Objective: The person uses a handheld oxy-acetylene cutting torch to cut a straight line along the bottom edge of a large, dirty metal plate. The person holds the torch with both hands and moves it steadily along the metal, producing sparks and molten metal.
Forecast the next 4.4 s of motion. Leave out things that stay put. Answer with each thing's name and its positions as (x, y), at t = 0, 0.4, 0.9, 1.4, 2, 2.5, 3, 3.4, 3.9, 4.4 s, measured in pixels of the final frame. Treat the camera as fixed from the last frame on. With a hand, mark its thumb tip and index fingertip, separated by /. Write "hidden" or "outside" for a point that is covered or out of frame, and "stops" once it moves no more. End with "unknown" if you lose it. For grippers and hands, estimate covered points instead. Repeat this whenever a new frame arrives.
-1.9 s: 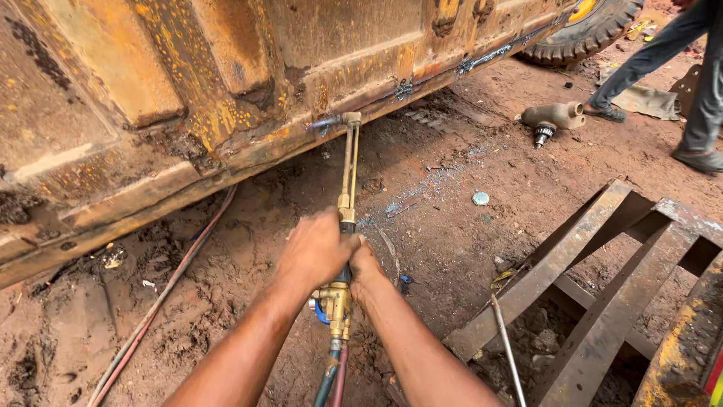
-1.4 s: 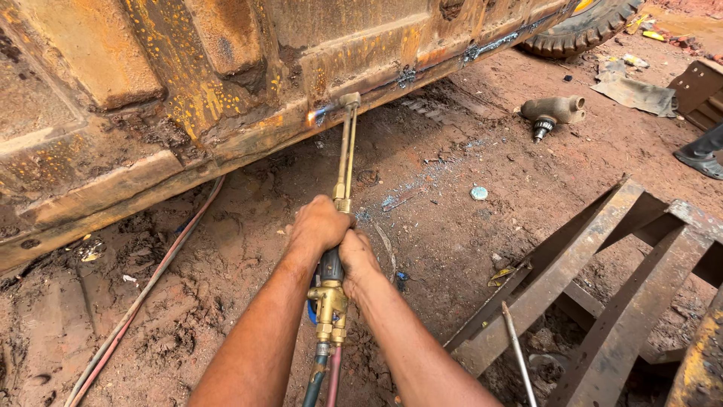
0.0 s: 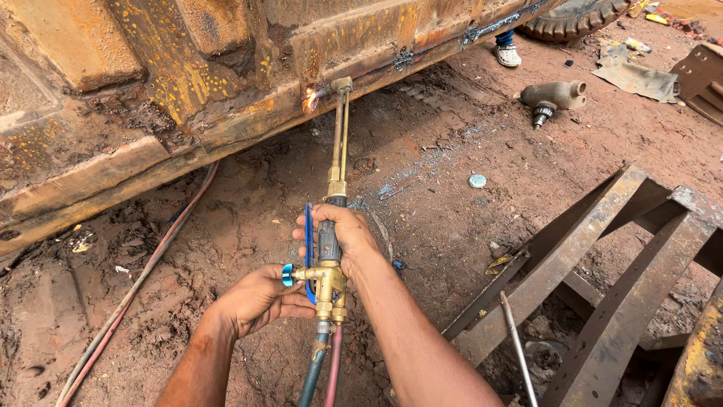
left hand: (302, 276)/(316, 281) (301, 279)/(311, 287) (353, 196)/(319, 205) (342, 198)/(325, 195) (340, 195)/(328, 196) (271, 133)/(203, 125) (295, 161)/(271, 162) (351, 193)/(330, 197) (341, 193)/(327, 200) (341, 194)/(324, 197)
right hand: (317, 210)/(311, 212) (314, 213)/(311, 214) (330, 205)/(318, 211) (327, 204)/(317, 209) (328, 206)/(320, 211) (319, 210)/(314, 211) (319, 209)/(313, 209) (333, 201)/(322, 208) stops

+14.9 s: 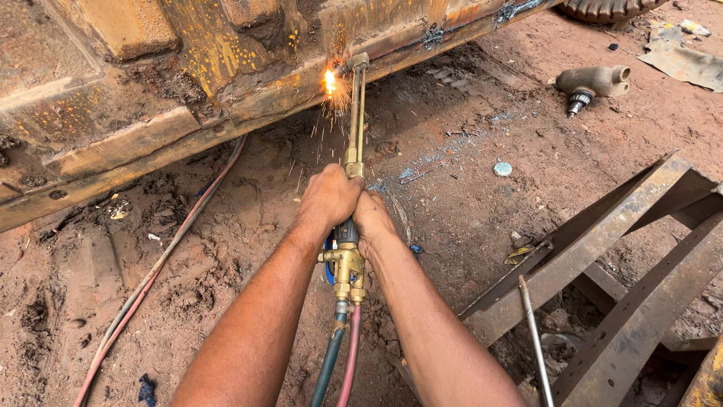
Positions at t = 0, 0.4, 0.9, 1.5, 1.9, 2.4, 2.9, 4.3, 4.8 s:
left hand: (359, 178)/(342, 184) (361, 179)/(343, 184) (376, 186)/(352, 181) (364, 185)/(343, 181) stops
right hand: (348, 189)/(343, 198) (348, 191)/(341, 198) (365, 187)/(337, 194) (349, 190)/(329, 199) (345, 189)/(330, 199) stops

